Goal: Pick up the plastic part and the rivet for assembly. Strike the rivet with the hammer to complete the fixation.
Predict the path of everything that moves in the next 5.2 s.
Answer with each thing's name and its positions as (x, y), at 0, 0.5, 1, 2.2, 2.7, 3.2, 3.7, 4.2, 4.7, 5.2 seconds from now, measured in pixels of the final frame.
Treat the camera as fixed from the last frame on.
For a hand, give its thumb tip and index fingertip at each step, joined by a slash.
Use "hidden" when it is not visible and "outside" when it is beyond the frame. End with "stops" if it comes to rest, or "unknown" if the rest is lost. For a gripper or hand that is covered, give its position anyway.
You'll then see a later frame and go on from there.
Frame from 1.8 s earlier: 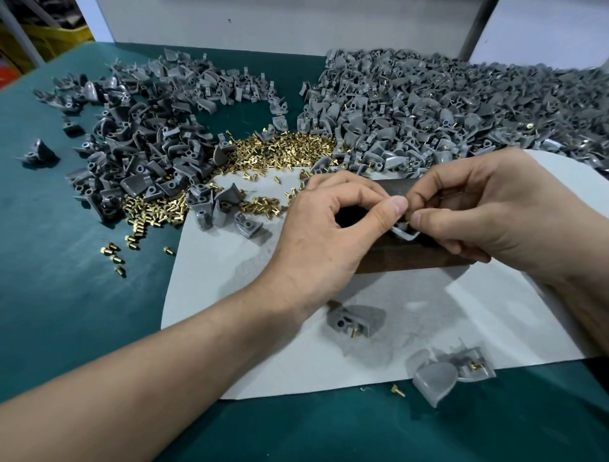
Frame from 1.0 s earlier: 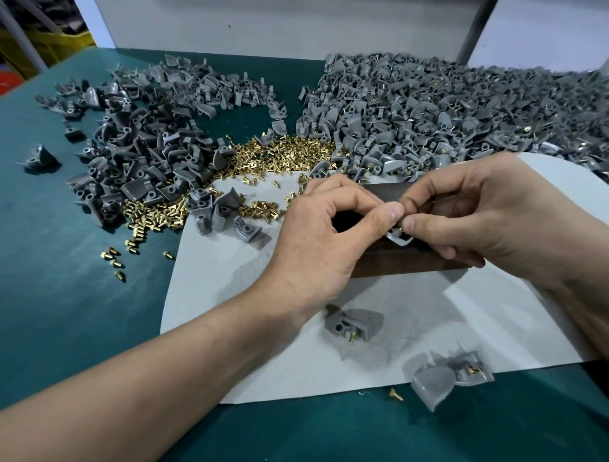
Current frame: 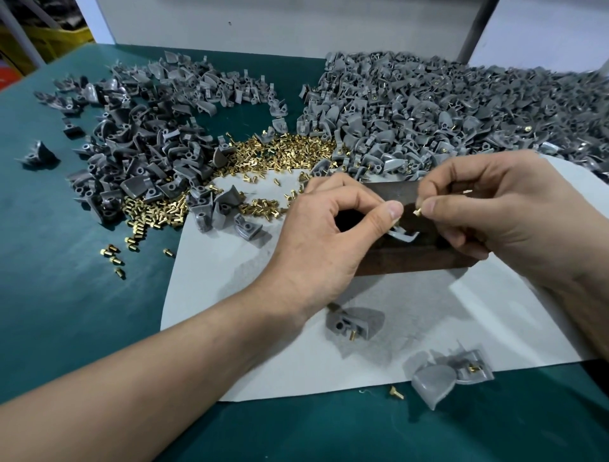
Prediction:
wooden-handled hammer: (582, 316) (582, 316) (582, 316) (582, 316) outside outside outside outside outside (572, 285)
gray plastic part: (402, 233) (404, 233) (404, 233) (404, 225) stops
brass rivet: (418, 211) (405, 227) (405, 227) (407, 217) stops
left hand: (405, 206)/(402, 223) (404, 206)/(399, 224) (406, 207)/(399, 225) (407, 225)/(399, 218) (398, 224)/(395, 219) (391, 226)/(391, 222) (386, 227)/(388, 229) (388, 224)/(392, 230) stops
right hand: (413, 212)/(419, 217) (396, 224)/(400, 220) (412, 231)/(397, 223) (473, 210)/(515, 208) (516, 269)/(539, 249) outside/(604, 224) (530, 203)/(542, 233) (580, 165)/(606, 215) (564, 169)/(587, 224) (475, 198)/(527, 239)

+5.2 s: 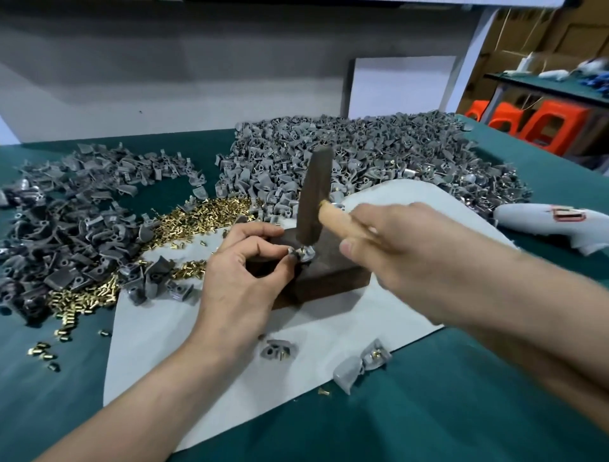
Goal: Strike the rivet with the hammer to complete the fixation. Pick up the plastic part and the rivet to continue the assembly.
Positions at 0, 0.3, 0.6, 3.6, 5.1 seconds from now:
wooden-handled hammer: (414, 271) (459, 267) (460, 278) (436, 277) (436, 277)
right hand: (329, 230)/(363, 250) (398, 207)/(385, 225) (408, 221)/(397, 237) unknown

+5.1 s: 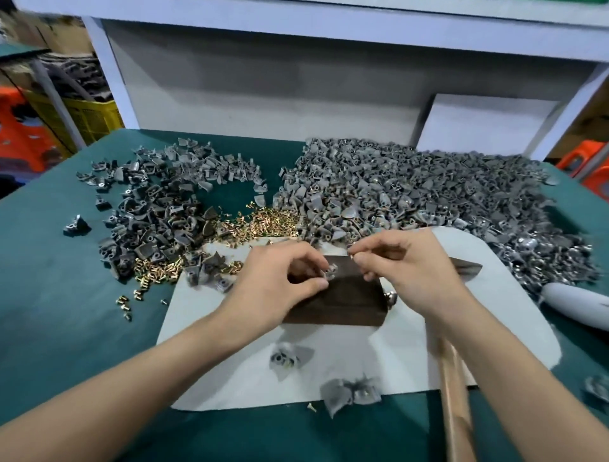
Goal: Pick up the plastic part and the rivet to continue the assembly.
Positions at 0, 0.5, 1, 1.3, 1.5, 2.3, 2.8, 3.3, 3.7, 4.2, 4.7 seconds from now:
gray plastic part: (329, 271) (331, 279) (323, 280) (320, 281) (320, 280) (320, 279) (318, 279) stops
brass rivet: (350, 255) (339, 280) (330, 284) (325, 286) stops
left hand: (326, 285)/(330, 270) (315, 271)/(329, 246) (319, 285)/(319, 277) (317, 287)/(317, 278) (321, 287)/(315, 278) (320, 286)/(320, 269) stops
right hand: (352, 259)/(349, 256) (336, 275)/(339, 280) (329, 280)/(330, 283) (324, 282)/(324, 281) (322, 278)/(322, 278) (323, 277)/(322, 278) (323, 280)/(323, 285) (322, 281)/(322, 281) stops

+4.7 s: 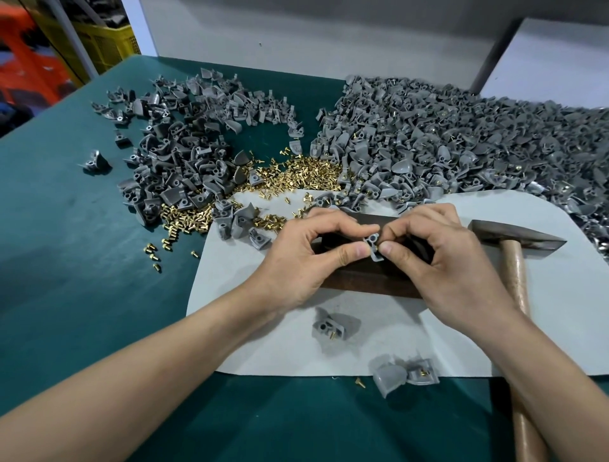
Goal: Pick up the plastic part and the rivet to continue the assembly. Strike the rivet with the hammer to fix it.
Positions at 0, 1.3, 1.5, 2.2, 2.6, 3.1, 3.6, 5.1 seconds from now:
wooden-handled hammer: (520, 317) (520, 317) (520, 317) (520, 317) (520, 317) (520, 317) (520, 317) (478, 317)
left hand: (377, 247)/(383, 228) (377, 245)/(384, 228) (377, 245)/(384, 228) (379, 247)/(385, 226) (378, 247)/(388, 225) (378, 253)/(384, 228) (367, 251)/(376, 234) (358, 244)/(355, 247)
right hand: (372, 248)/(378, 247) (374, 253)/(379, 250) (374, 252)/(381, 249) (374, 252)/(382, 252) (374, 252)/(381, 253) (375, 256)/(378, 256) (473, 239)/(512, 248) (408, 228)/(423, 260)

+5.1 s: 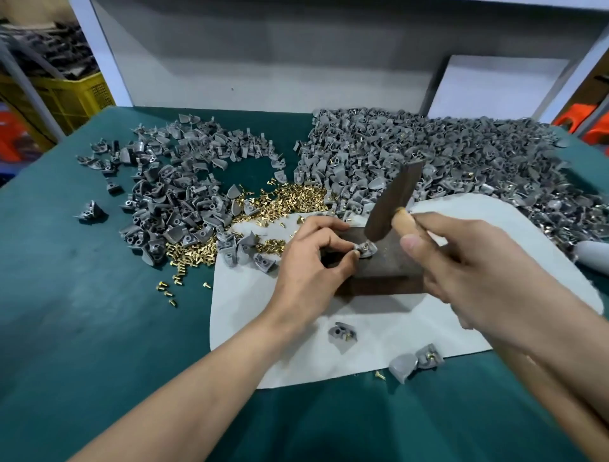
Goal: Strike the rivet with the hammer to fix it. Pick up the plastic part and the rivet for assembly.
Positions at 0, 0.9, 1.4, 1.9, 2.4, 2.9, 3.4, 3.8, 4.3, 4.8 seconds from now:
wooden-handled hammer: (466, 295) (464, 295) (474, 293) (493, 312) (481, 307) (494, 317) (494, 328) (498, 329) (498, 323) (499, 322)
brass rivet: (366, 248) (367, 247) (367, 247) (368, 247) (370, 250) (358, 238) hidden hidden hidden hidden
gray plastic part: hidden hidden hidden hidden hidden hidden hidden hidden (358, 227) (364, 252)
left hand: (355, 254)/(355, 256) (356, 257)/(355, 260) (358, 255)/(358, 260) (356, 254)/(358, 255) (357, 254)/(357, 254) (346, 236)/(349, 246) (283, 171)/(272, 161) (225, 173)/(234, 181) (366, 221)/(377, 203) (281, 218)/(286, 210)
right hand: (400, 232)/(415, 257) (390, 227)/(410, 253) (403, 225)/(417, 245) (458, 243)/(460, 262) (455, 253)/(462, 279) (464, 249)/(460, 265) (463, 268)/(468, 252) (470, 264)/(481, 235) (468, 260)/(478, 237) (469, 264)/(476, 241)

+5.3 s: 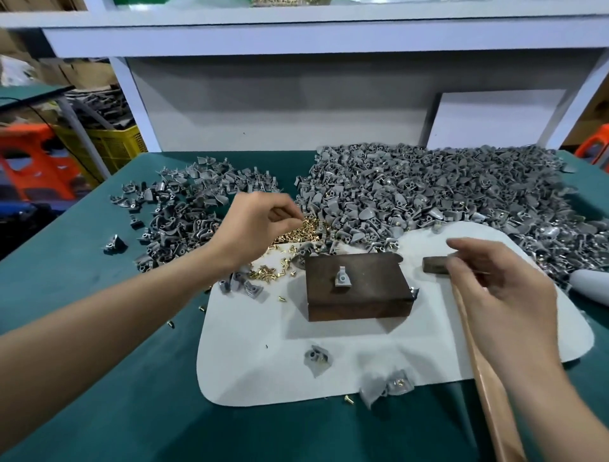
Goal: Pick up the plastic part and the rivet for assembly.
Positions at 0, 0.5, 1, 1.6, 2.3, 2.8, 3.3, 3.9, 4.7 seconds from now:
gray plastic part: (343, 278) (343, 278) (344, 278) (346, 278) (349, 288) (344, 283) (324, 332) (340, 309) (359, 283)
brass rivet: (303, 221) (368, 244) (365, 252) (353, 276) (358, 283) (357, 289) (357, 283) (377, 278) (365, 284)
left hand: (301, 224)/(303, 218) (363, 250)/(366, 244) (362, 254)/(371, 257) (341, 278)/(351, 252) (353, 278)/(351, 277) (355, 288)/(351, 267) (345, 284)/(343, 279) (335, 349)/(347, 344) (356, 283)/(362, 268)
right hand: (447, 258)/(446, 242) (365, 252)/(366, 245) (364, 256)/(365, 249) (354, 274)/(352, 276) (356, 280)/(355, 281) (357, 289)/(357, 285) (358, 284)/(360, 286) (378, 279)/(379, 280) (363, 285)/(362, 281)

